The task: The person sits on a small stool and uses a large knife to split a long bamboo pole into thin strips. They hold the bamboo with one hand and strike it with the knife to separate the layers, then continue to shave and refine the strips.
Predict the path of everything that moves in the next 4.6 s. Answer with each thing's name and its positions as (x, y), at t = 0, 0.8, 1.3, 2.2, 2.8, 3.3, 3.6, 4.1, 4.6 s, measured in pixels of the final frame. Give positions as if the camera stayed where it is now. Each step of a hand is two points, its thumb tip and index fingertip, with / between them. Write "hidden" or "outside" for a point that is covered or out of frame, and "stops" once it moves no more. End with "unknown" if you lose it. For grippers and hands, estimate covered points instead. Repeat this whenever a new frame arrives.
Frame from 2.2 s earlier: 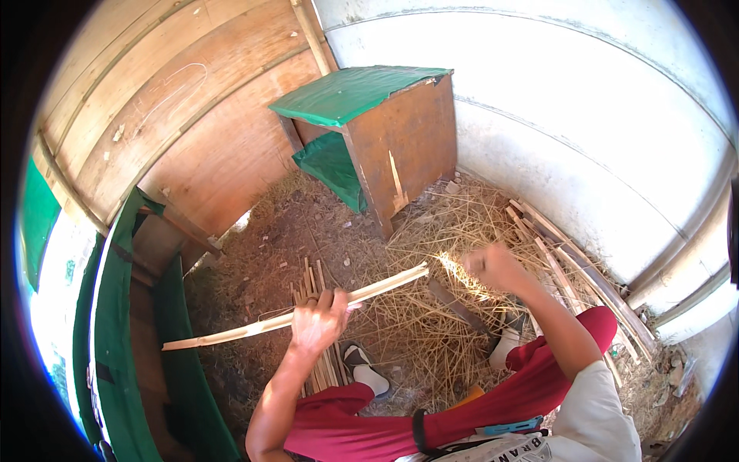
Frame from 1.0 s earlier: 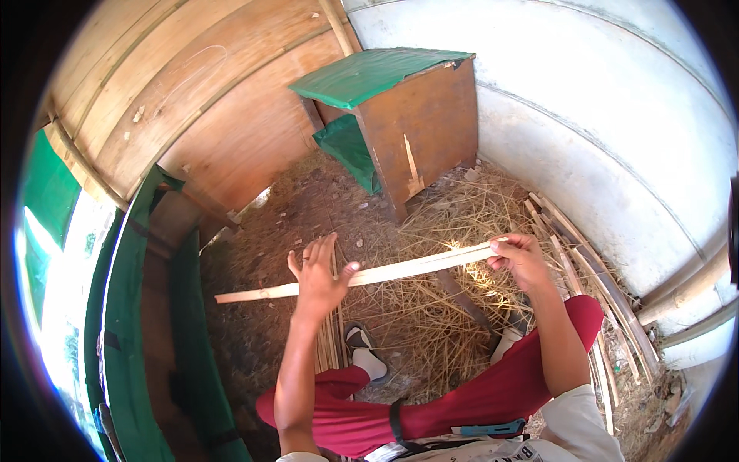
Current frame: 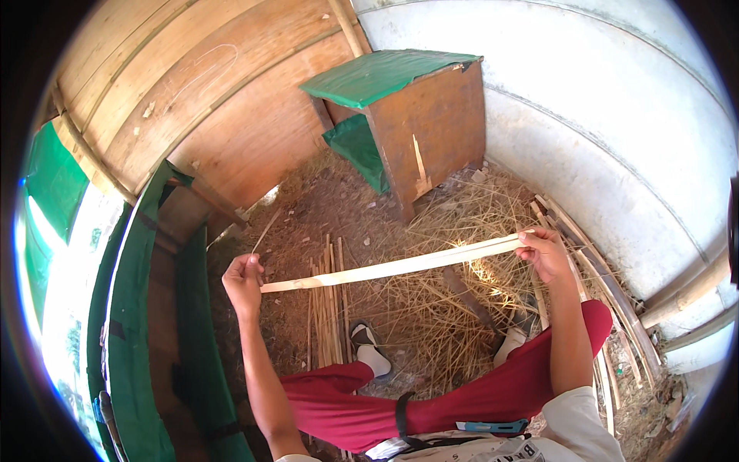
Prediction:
wide bamboo slat: (387, 269) (366, 258) (374, 263) (373, 198) (399, 202) (361, 186) (351, 170) (363, 180) (346, 184)
large knife: (469, 298) (469, 298) (469, 298) (469, 298) (469, 298) (469, 298) (469, 298) (451, 289) (445, 298)
left hand: (254, 257)/(257, 256) (372, 301)/(358, 280) (408, 274)/(419, 257) (343, 168)/(337, 155) (391, 172)/(384, 162) (353, 163)/(346, 158) (346, 153)/(339, 150) (358, 160)/(353, 160) (318, 142)/(323, 143)
right hand: (522, 234)/(518, 234) (507, 234)/(501, 234) (504, 231)/(495, 236) (443, 267)/(444, 250) (431, 259)/(426, 254) (446, 246)/(447, 237) (497, 329)/(501, 329) (491, 309)/(495, 310) (472, 307)/(473, 316)

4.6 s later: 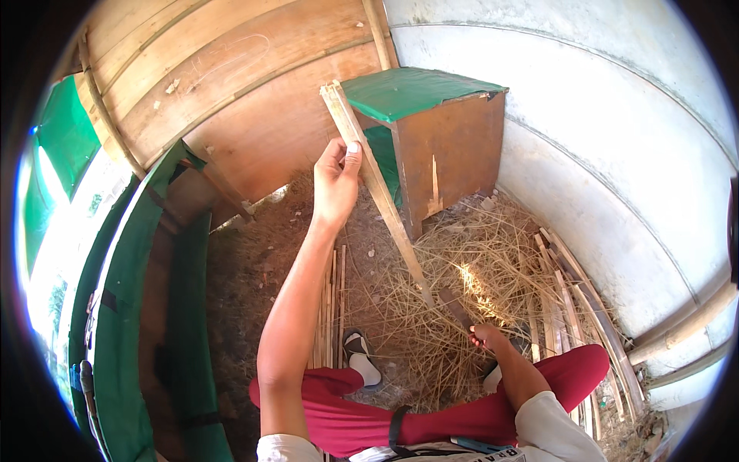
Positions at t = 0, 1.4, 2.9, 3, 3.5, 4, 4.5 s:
wide bamboo slat: (379, 191) (416, 192) (402, 221) (404, 221) (409, 211) stops
large knife: (458, 313) (461, 227) (423, 284) (423, 283) (425, 269) (428, 230) (437, 273)
thin bamboo strip: hidden (424, 152) (422, 182) (423, 181) (424, 167) (426, 176) (423, 175)
left hand: (359, 145)/(362, 148) (415, 137)/(408, 133) (427, 161)/(412, 158) (429, 161)/(415, 158) (429, 148)/(421, 153) (429, 149)/(422, 156) (424, 143)/(417, 148)
right hand: (470, 327)/(470, 336) (497, 270)/(499, 268) (451, 290)/(452, 279) (454, 292)/(453, 279) (446, 277)/(454, 277) (444, 257)/(449, 263) (446, 298)/(452, 295)

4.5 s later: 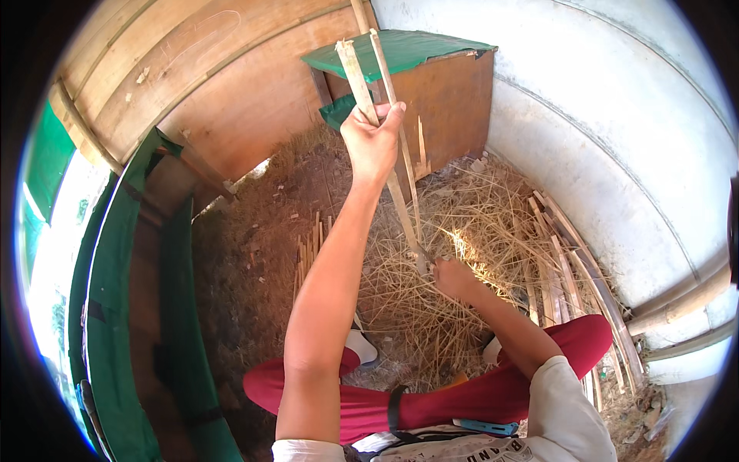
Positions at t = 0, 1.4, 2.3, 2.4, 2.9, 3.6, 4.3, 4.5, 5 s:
wide bamboo slat: (390, 179) (398, 174) (398, 162) (396, 159) (392, 162) (382, 163) (387, 173) (378, 180) (379, 120)
large knife: (425, 256) (442, 266) (436, 271) (435, 269) (429, 267) (434, 269) (427, 255) (431, 257) (446, 228)
thin bamboo strip: (402, 139) (415, 139) (421, 141) (419, 138) (412, 141) (398, 137) (402, 148) (389, 147) (412, 113)
left hand: (401, 103)/(393, 109) (421, 109)/(413, 115) (430, 120)/(420, 125) (426, 119)/(416, 123) (416, 123)/(406, 127) (403, 117)/(394, 121) (405, 122)/(392, 123) (385, 115)/(376, 119) (399, 6)/(356, 8)
right hand: (435, 270)/(442, 266) (433, 248)/(439, 269) (432, 251)/(439, 271) (432, 246)/(437, 271) (431, 262)/(428, 276) (437, 256)/(442, 276) (442, 258)/(455, 265) (446, 266)/(453, 276) (461, 243)/(466, 250)

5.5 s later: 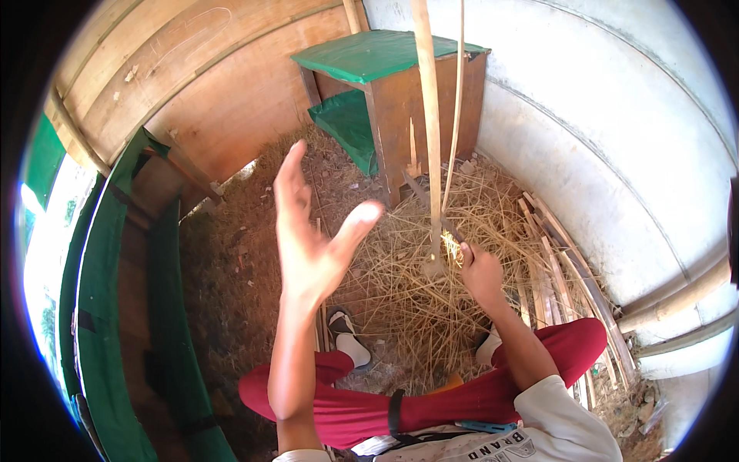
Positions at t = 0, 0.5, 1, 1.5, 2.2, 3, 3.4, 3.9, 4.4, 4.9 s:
wide bamboo slat: (432, 127) (429, 131) (420, 145) (421, 151) (427, 127) (478, 132) (388, 143) (519, 312) (524, 330) (433, 172)
large knife: (440, 216) (444, 234) (450, 248) (454, 257) (447, 229) (446, 219) (444, 262) (448, 269) (448, 273) (447, 267)
thin bamboo strip: (456, 115) (451, 131) (430, 133) (464, 141) (454, 111) (506, 126) (404, 119) (525, 306) (551, 315) (484, 168)
left hand: (382, 209)/(296, 149) (346, 225)/(270, 167) (349, 231)/(274, 171) (409, 196)/(331, 140) (427, 154)/(321, 111) unknown
right hand: (465, 246)/(470, 256) (458, 251)/(463, 259) (459, 258)/(464, 266) (463, 267)/(468, 274) (462, 255)/(468, 264) (465, 257)/(471, 272) (454, 273)/(461, 283) (457, 291)/(464, 293) (464, 277)/(472, 276) (459, 279)/(469, 285)

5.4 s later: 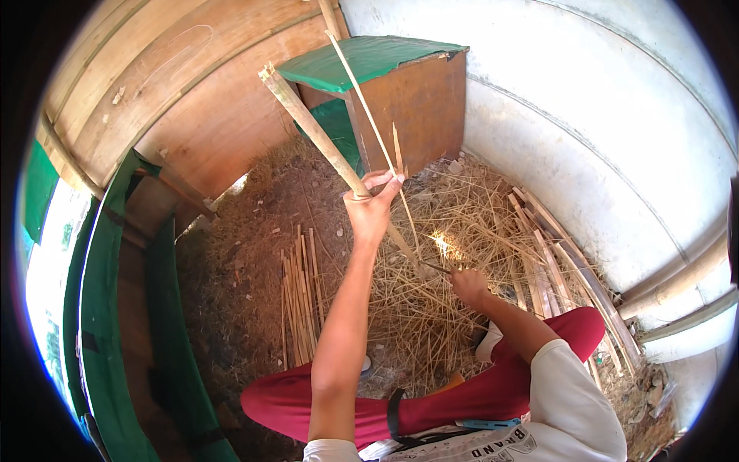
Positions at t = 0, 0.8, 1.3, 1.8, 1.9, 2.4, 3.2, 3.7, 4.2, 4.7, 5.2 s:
wide bamboo slat: (354, 185) (356, 185) (293, 228) (315, 259) (331, 265) (400, 262) (249, 291) (300, 268) (300, 258) (302, 267) (345, 250)
large knife: (435, 267) (449, 279) (513, 246) (570, 224) (570, 224) (556, 221) (637, 215) hidden hidden hidden (635, 303)
thin bamboo strip: (385, 156) (384, 163) (302, 195) (346, 233) (355, 237) (403, 214) (409, 236) stops
left hand: (401, 178)/(396, 177) (394, 174)/(391, 172) (279, 184)/(279, 181) (265, 221)/(268, 219) (269, 236)/(271, 234) (323, 242)/(331, 244) (200, 287)/(210, 295) (184, 304)/(195, 312) (189, 290)/(200, 298) (200, 288)/(210, 302) (202, 294)/(211, 307)
right hand: (456, 280)/(459, 278) (472, 294)/(482, 291) (542, 269)/(549, 268) (575, 242)/(572, 253) (575, 244)/(571, 254) (565, 236)/(561, 248) (635, 268)/(623, 276) (554, 377)/(546, 388) (537, 395)/(531, 409) (538, 394)/(534, 407) (611, 336)/(596, 346)

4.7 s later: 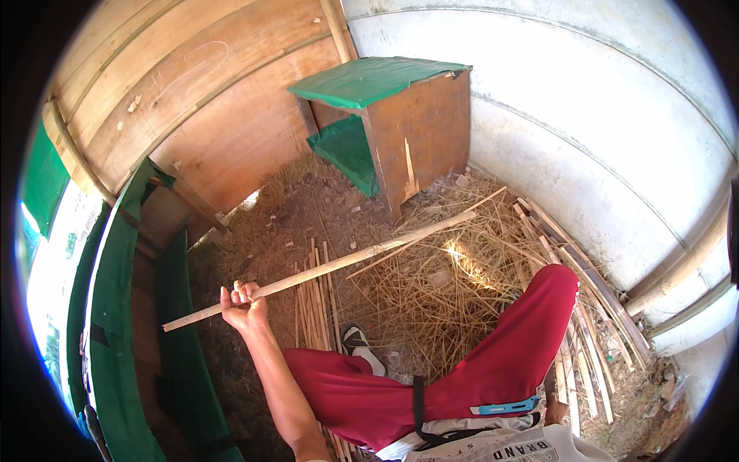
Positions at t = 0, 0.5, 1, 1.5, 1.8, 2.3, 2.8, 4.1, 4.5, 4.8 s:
wide bamboo slat: (323, 269) (365, 253) (401, 254) (432, 256) (418, 253) (468, 244) (489, 228) (459, 222) stops
large knife: hidden (639, 293) (589, 177) (457, 156) (467, 162) (502, 172) (467, 138) (447, 132) (434, 139) (442, 146)
left hand: (221, 287)/(231, 301) (223, 294)/(232, 306) (238, 295)/(249, 306) (295, 289)/(301, 296) (295, 288)/(303, 293) (344, 283)/(349, 289) (536, 178)/(520, 144) (501, 162)/(492, 148) (499, 187)/(493, 158) (466, 190)/(468, 171)
right hand: (551, 394)/(548, 407) (619, 325)/(606, 338) (583, 234)/(564, 242) (494, 201)/(477, 223) (493, 193)/(482, 215) (511, 200)/(499, 216) (485, 204)/(480, 221) (453, 217)/(454, 216) (449, 217)/(449, 217) (449, 219)/(448, 218)

